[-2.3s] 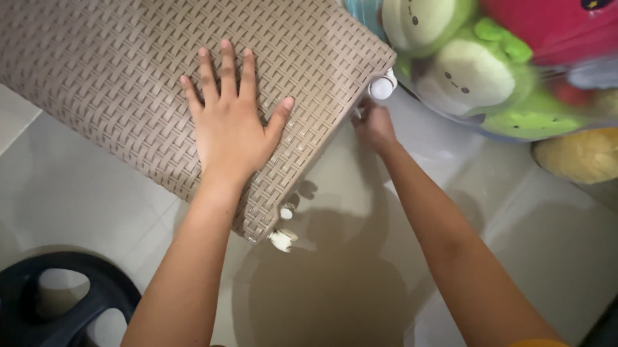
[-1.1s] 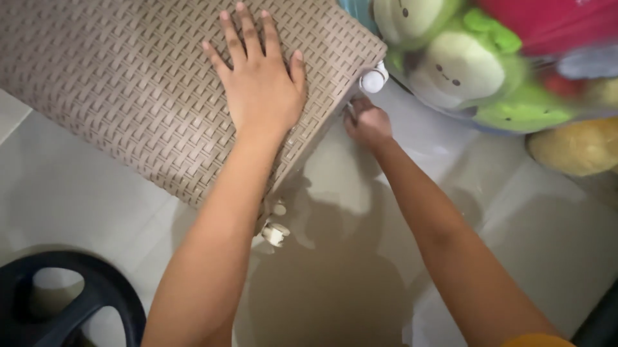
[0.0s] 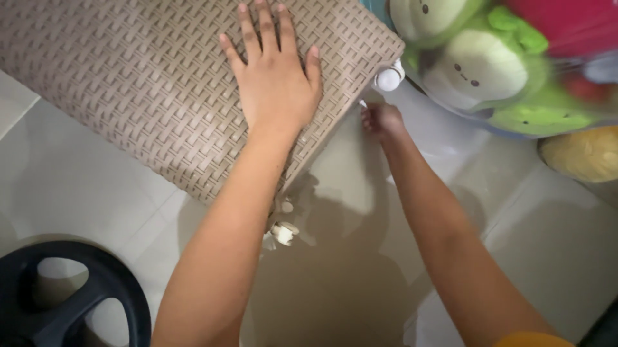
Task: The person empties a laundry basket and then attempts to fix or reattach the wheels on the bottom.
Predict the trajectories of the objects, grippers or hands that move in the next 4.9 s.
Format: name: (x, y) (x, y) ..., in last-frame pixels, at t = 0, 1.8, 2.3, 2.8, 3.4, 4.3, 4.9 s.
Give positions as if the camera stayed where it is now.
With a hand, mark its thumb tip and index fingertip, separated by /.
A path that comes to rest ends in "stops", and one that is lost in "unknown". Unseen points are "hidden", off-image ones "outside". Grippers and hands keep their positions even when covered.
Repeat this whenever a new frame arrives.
white caster wheel: (284, 232) (284, 232) (284, 232) (286, 248) (314, 258) (300, 263) (299, 267)
right hand: (368, 99)/(364, 109) (367, 108)/(364, 114) (356, 118)/(362, 113) (283, 235)/(285, 230) (320, 232)/(306, 244) (294, 230)/(298, 249) (291, 233)/(283, 238)

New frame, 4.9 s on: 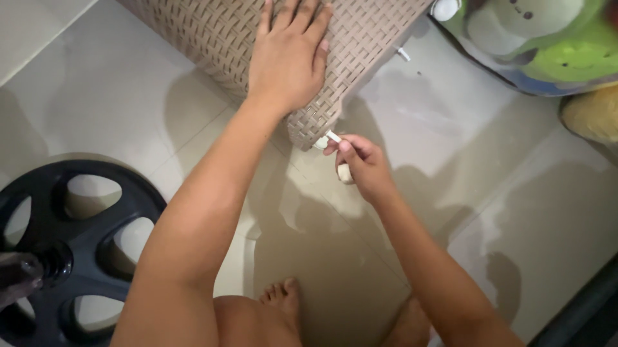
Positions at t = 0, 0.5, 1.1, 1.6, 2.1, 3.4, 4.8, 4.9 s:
white caster wheel: (345, 173) (341, 171) (349, 169) (356, 167) (340, 168) (353, 165) (359, 168) (367, 164)
right hand: (339, 142)/(328, 150) (342, 142)/(324, 142) (336, 140)/(338, 146) (346, 137)/(344, 150) (335, 137)/(335, 147) (341, 135)/(337, 149) (358, 140)/(350, 144) (372, 144)/(366, 143)

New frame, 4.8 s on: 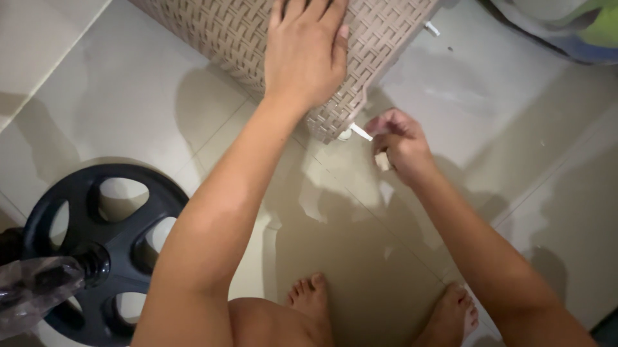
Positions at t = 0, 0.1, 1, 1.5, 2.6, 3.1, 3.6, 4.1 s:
white caster wheel: (383, 161) (393, 156) (364, 151) (360, 158) (356, 162) (360, 163) (386, 181) hidden
white caster wheel: (344, 134) (344, 134) (341, 136) (343, 134) (339, 144) (347, 149) (370, 159) (367, 164)
left hand: (344, 29)/outside (344, 30)/outside (305, 132)/(296, 92) (289, 110)/(295, 93) (291, 102)/(305, 58) (327, 31)/(322, 31) (328, 33)/(321, 34) (327, 37)/(323, 37)
right hand: (382, 131)/(373, 136) (397, 134)/(390, 133) (337, 134)/(334, 125) (344, 130)/(341, 124) (347, 129)/(349, 125) (346, 135)/(341, 131) (367, 157)/(365, 153) (358, 164)/(360, 149)

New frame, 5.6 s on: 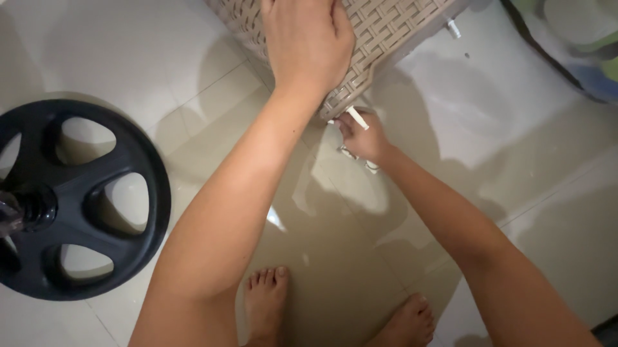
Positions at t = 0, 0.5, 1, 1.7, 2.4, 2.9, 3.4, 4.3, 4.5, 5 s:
right hand: (342, 129)/(338, 121) (338, 127)/(330, 121) (338, 125)/(339, 132) (342, 123)/(339, 121) (338, 129)/(335, 133) (347, 131)/(339, 129) (349, 133)/(346, 131) (519, 20)/(510, 39) outside outside

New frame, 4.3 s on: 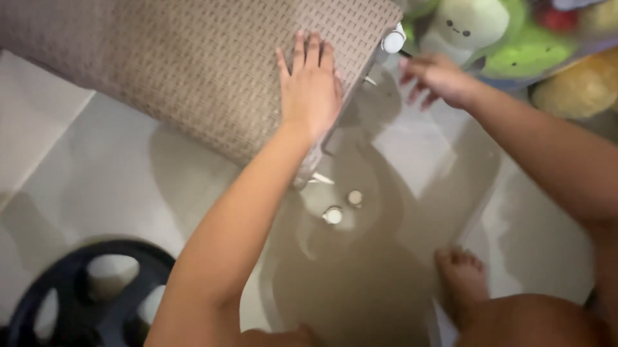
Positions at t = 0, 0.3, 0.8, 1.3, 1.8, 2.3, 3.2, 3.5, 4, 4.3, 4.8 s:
white caster wheel: (332, 215) (332, 215) (332, 215) (332, 215) (332, 215) (337, 211) (347, 202) stops
white caster wheel: (393, 40) (392, 40) (401, 44) (399, 97) hidden hidden (385, 147) stops
left hand: (334, 81)/(323, 45) (348, 63)/(334, 30) (383, 24)/outside (398, 81)/(394, 69) (321, 195)/(325, 193) (346, 205)/(326, 201) (318, 182)/(316, 177) (304, 184)/(308, 176) (308, 181)/(312, 174) (309, 181)/(311, 172) (314, 186)/(278, 167)
right hand: (400, 73)/(403, 82) (396, 29)/(394, 24) (397, 28)/(390, 39) (385, 86)/(378, 87) (352, 148)/(351, 150) (392, 84)/(396, 76) (381, 118)/(380, 117) (375, 70)/(373, 81) (364, 70)/(370, 78) (366, 73)/(367, 86) (376, 113)/(368, 114)

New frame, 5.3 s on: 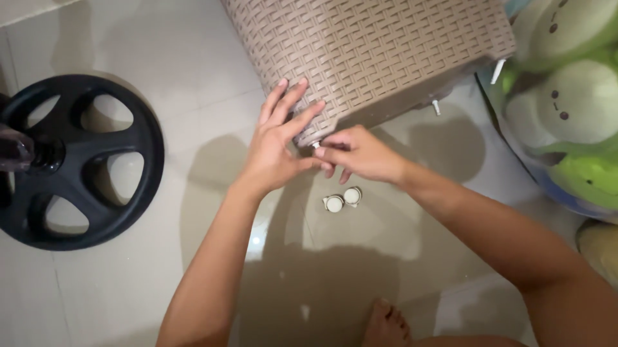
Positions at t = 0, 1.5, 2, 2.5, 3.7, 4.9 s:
beige woven plastic laundry basket: (362, 58) (362, 58) (362, 58) (347, 22) (302, 54) (290, 32)
left hand: (327, 169)/(324, 106) (340, 73)/(353, 47) (329, 159)/(337, 89) (465, 27)/outside (386, 56)/(392, 46) (377, 63)/(392, 41)
right hand: (324, 155)/(314, 157) (316, 158)/(305, 161) (403, 137)/(397, 138) (548, 34)/(500, 34) (329, 166)/(332, 157) (342, 174)/(339, 147)

